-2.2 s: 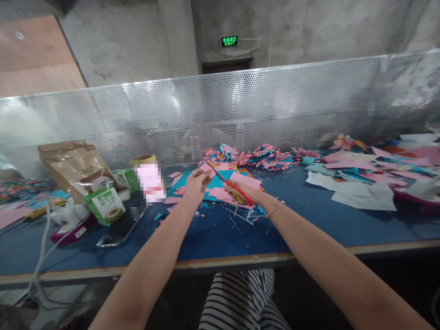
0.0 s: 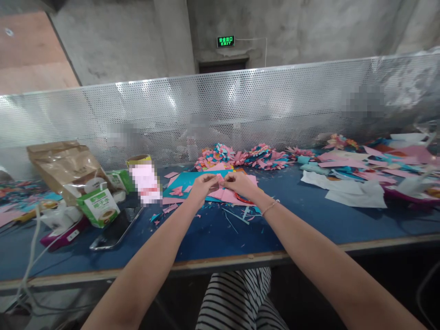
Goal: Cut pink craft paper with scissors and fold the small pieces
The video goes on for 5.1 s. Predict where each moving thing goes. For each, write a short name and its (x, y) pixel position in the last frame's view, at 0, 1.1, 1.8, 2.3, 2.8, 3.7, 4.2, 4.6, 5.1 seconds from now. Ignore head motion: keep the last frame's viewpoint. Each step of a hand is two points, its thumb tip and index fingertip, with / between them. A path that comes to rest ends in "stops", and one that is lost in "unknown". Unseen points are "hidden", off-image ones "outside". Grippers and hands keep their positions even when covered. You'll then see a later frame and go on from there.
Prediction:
small pink paper piece: (220, 181) (220, 180) (220, 180) (222, 178) (221, 171) (219, 170) (219, 169) (218, 170) (223, 174)
right hand: (221, 183)/(225, 186) (226, 182)/(226, 179) (227, 180)/(228, 181) (230, 176)/(224, 175) (229, 175)/(222, 173) (230, 176)/(221, 174) (228, 175)/(222, 173) (228, 176)/(223, 174) (229, 177)/(229, 169)

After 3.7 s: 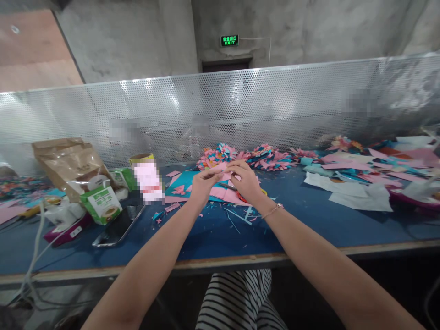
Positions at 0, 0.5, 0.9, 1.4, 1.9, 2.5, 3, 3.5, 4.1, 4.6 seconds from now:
left hand: (223, 175)/(221, 171) (224, 175)/(224, 171) (225, 176)/(224, 171) (226, 177)/(226, 172) (224, 176)/(226, 174) (224, 176)/(222, 175) (225, 176)/(224, 171) (224, 175)/(223, 171) (223, 174)/(223, 173) (226, 176)/(228, 177)
right hand: (232, 175)/(224, 173) (230, 174)/(225, 172) (231, 175)/(225, 174) (232, 176)/(232, 168) (230, 176)/(228, 171) (229, 174)/(229, 171) (227, 173)/(227, 171) stops

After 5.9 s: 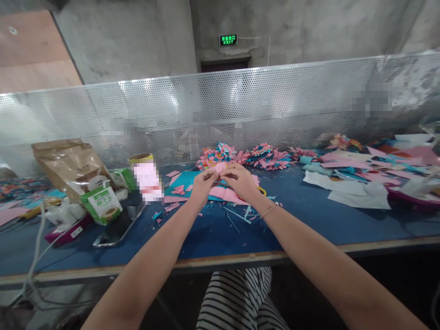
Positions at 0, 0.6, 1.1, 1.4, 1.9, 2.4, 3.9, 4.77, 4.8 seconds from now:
small pink paper piece: (221, 170) (224, 177) (226, 178) (225, 173) (223, 172) (223, 172) (225, 173) stops
right hand: (222, 178)/(221, 178) (233, 170)/(223, 163) (230, 176)/(225, 176) (228, 176)/(223, 174) (226, 174)/(223, 174) (227, 176)/(229, 169) (227, 171)/(224, 169) (226, 172)/(225, 174) (226, 172)/(225, 174)

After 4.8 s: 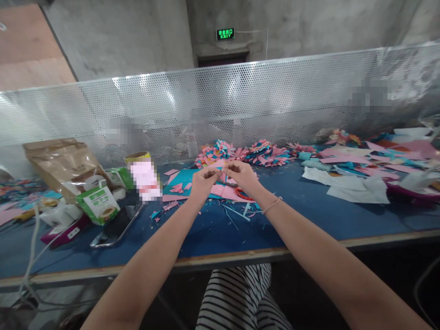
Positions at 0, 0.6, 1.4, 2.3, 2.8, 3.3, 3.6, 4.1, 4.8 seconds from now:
right hand: (224, 170)/(223, 171) (225, 170)/(222, 168) (224, 170)/(223, 173) (221, 174)/(222, 176) (219, 175)/(220, 176) (224, 171)/(225, 175) (223, 174)/(220, 172) (222, 176)/(220, 177) (223, 177)/(218, 179)

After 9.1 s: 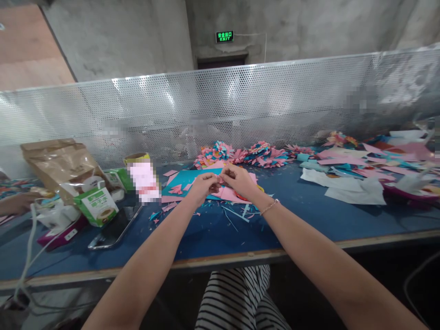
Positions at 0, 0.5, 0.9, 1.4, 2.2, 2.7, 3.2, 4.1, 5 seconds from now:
red-handled scissors: (240, 194) (240, 194) (240, 194) (240, 194) (240, 194) (240, 194) (239, 190) (226, 183) (226, 183)
small pink paper piece: (219, 179) (223, 178) (220, 176) (220, 179) (220, 179) (219, 180) (209, 173) (205, 170) (204, 169)
left hand: (221, 180)/(219, 182) (224, 180)/(221, 185) (224, 179)/(219, 183) (223, 180)/(219, 183) (224, 181)/(220, 187) (218, 177)/(218, 175) (215, 173)/(213, 173) (208, 169)/(205, 167) (208, 169)/(204, 168)
right hand: (223, 176)/(224, 179) (226, 168)/(225, 173) (222, 176)/(223, 177) (221, 177)/(220, 178) (222, 178)/(222, 180) (224, 177)/(220, 174) (239, 194)/(242, 192) (219, 184)/(225, 188) (220, 185)/(226, 189)

